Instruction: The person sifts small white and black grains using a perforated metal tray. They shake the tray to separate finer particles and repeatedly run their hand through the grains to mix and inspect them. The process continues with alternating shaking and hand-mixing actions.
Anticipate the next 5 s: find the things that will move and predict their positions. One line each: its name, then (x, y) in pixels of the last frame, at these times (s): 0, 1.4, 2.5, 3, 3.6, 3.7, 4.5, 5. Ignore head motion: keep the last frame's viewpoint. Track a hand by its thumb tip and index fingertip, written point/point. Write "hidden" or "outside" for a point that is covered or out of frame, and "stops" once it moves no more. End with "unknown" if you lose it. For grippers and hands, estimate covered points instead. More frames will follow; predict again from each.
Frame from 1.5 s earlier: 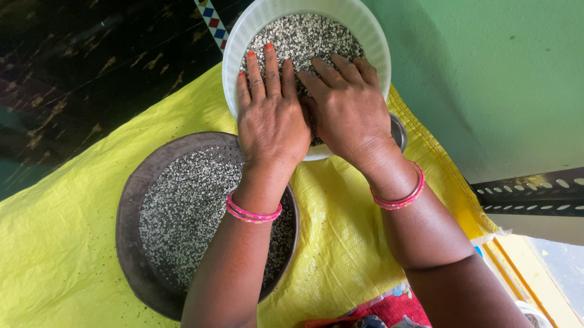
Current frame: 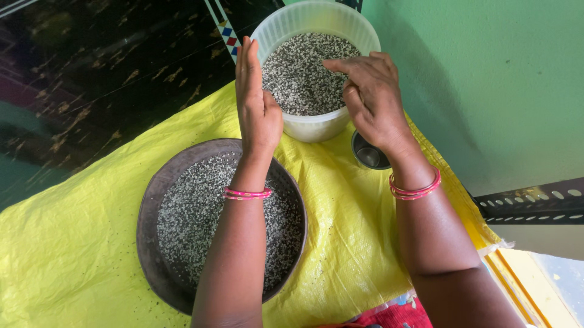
round perforated metal sieve tray with grains: (222, 226) (229, 223) (209, 241) (215, 231) (219, 211) (215, 210) (219, 231) (220, 230)
left hand: (259, 103)/(251, 43) (182, 279)/(160, 261) (152, 317)/(109, 280) (127, 298)/(96, 256) (169, 305)/(161, 274) (187, 302)/(169, 278) (184, 310)/(171, 289) (177, 309)/(172, 287)
right hand: (354, 87)/(333, 66) (304, 185)/(304, 164) (294, 203)/(289, 175) (295, 183)/(282, 182) (297, 185)/(283, 176) (295, 191)/(282, 182) (200, 165)/(196, 150) (211, 261)/(191, 255)

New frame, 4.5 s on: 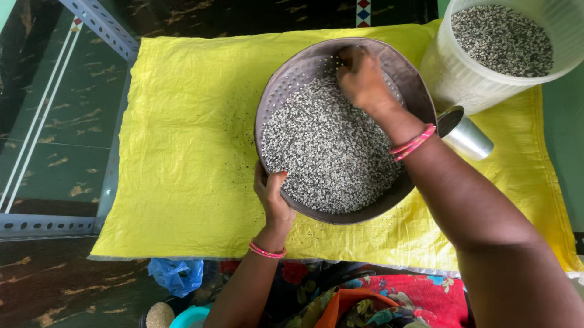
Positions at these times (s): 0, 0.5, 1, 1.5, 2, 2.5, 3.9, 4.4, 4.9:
round perforated metal sieve tray with grains: (345, 131) (342, 132) (337, 138) (343, 121) (341, 120) (323, 127) (341, 118) (344, 115) (334, 117)
left hand: (280, 175)/(276, 155) (273, 171)/(274, 154) (257, 164)/(261, 154) (223, 127)/(263, 112) (262, 163)/(258, 137) (247, 115)/(259, 105) (246, 99)/(273, 97) (269, 158)/(268, 133) (247, 114)/(259, 106)
right hand: (345, 70)/(348, 55) (326, 150)/(314, 136) (410, 111)/(406, 92) (409, 153)/(398, 139) (399, 172)/(401, 153) (398, 138)/(383, 130) (407, 147)/(393, 125) (406, 155)/(395, 135) (410, 140)/(398, 119)

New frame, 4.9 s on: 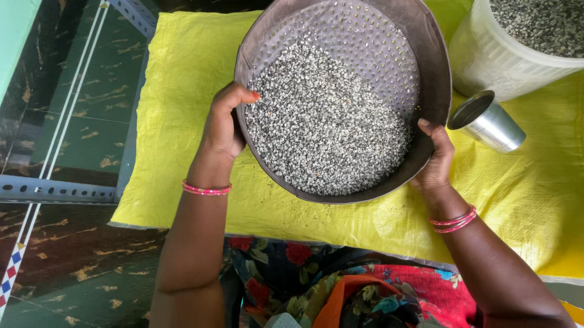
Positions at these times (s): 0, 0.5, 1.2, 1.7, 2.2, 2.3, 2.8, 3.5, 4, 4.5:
round perforated metal sieve tray with grains: (342, 95) (354, 89) (346, 95) (343, 97) (344, 99) (346, 97) (364, 91) (357, 107) (360, 111) (333, 91)
left hand: (247, 89)/(263, 81) (254, 129)/(284, 111) (242, 108)/(270, 98) (240, 99)/(267, 94) (241, 87)/(270, 84) (226, 80)/(281, 78) (240, 125)/(279, 110) (245, 112)/(271, 101) (268, 135)/(278, 112) (269, 152)/(274, 128)
right hand: (426, 122)/(416, 98) (420, 146)/(411, 121) (424, 123)/(419, 99) (422, 134)/(414, 113) (422, 136)/(411, 117) (421, 137)/(407, 119) (429, 145)/(423, 121) (435, 147)/(439, 113) (449, 123)/(440, 102) (405, 137)/(416, 106)

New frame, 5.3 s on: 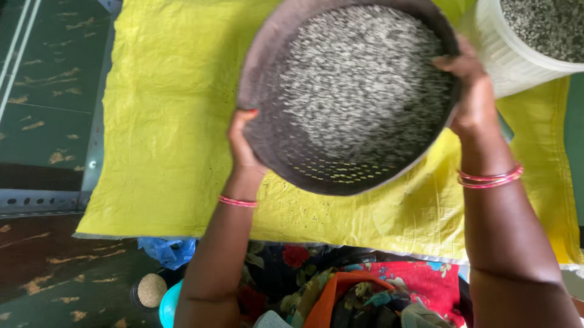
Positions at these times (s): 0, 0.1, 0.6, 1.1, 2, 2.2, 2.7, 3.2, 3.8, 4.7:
round perforated metal sieve tray with grains: (349, 87) (319, 97) (317, 109) (331, 89) (316, 81) (292, 113) (311, 116) (305, 96) (295, 105) (285, 95)
left hand: (245, 116)/(263, 104) (234, 120)/(254, 101) (228, 109)/(242, 90) (236, 115)/(250, 105) (228, 98)/(240, 90) (211, 123)/(224, 111) (222, 118)/(233, 107) (221, 112)/(227, 102) (205, 133)/(212, 118) (207, 136)/(212, 122)
right hand: (441, 63)/(427, 33) (417, 83)/(410, 45) (399, 85)/(391, 54) (397, 67)/(382, 43) (396, 66)/(382, 54) (376, 105)/(366, 74) (391, 94)/(380, 67) (389, 87)/(381, 58) outside outside/(342, 20)

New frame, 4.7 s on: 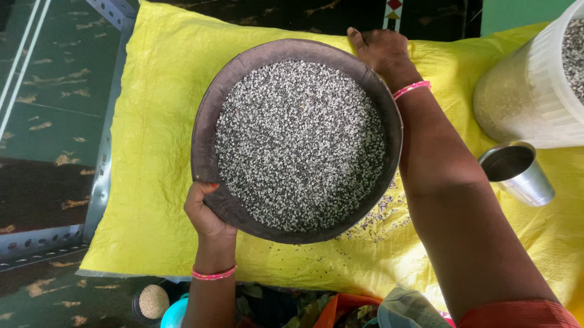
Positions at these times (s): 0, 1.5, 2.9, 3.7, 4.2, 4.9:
round perforated metal sieve tray with grains: (297, 141) (339, 144) (339, 167) (342, 176) (345, 161) (297, 129)
left hand: (210, 183)/(216, 167) (250, 157)/(264, 145) (244, 177)/(249, 151) (246, 189)/(243, 152) (252, 186)/(250, 148) (213, 144)/(229, 129)
right hand: (350, 31)/(363, 54) (429, 150)/(416, 132) (424, 157)/(410, 130) (424, 164)/(413, 136) (428, 145)/(415, 122) (387, 123)/(376, 108)

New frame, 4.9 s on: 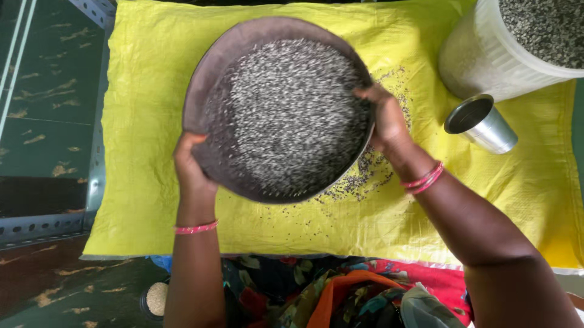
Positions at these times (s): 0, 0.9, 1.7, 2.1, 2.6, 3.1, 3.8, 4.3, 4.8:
round perforated metal sieve tray with grains: (279, 109) (299, 105) (319, 158) (295, 154) (288, 167) (293, 155) (305, 106) (317, 132) (310, 134)
left hand: (202, 135)/(215, 119) (220, 139)/(225, 122) (241, 194)/(234, 161) (216, 186)/(218, 154) (210, 194)/(217, 171) (213, 185)/(216, 163) (225, 142)/(222, 120) (242, 173)/(235, 140) (239, 175)/(231, 140)
right hand: (361, 91)/(349, 80) (374, 76)/(356, 71) (392, 132)/(379, 112) (372, 129)/(360, 109) (363, 141)/(353, 121) (371, 130)/(360, 112) (377, 68)/(365, 64) (391, 110)/(380, 92) (345, 169)/(328, 169)

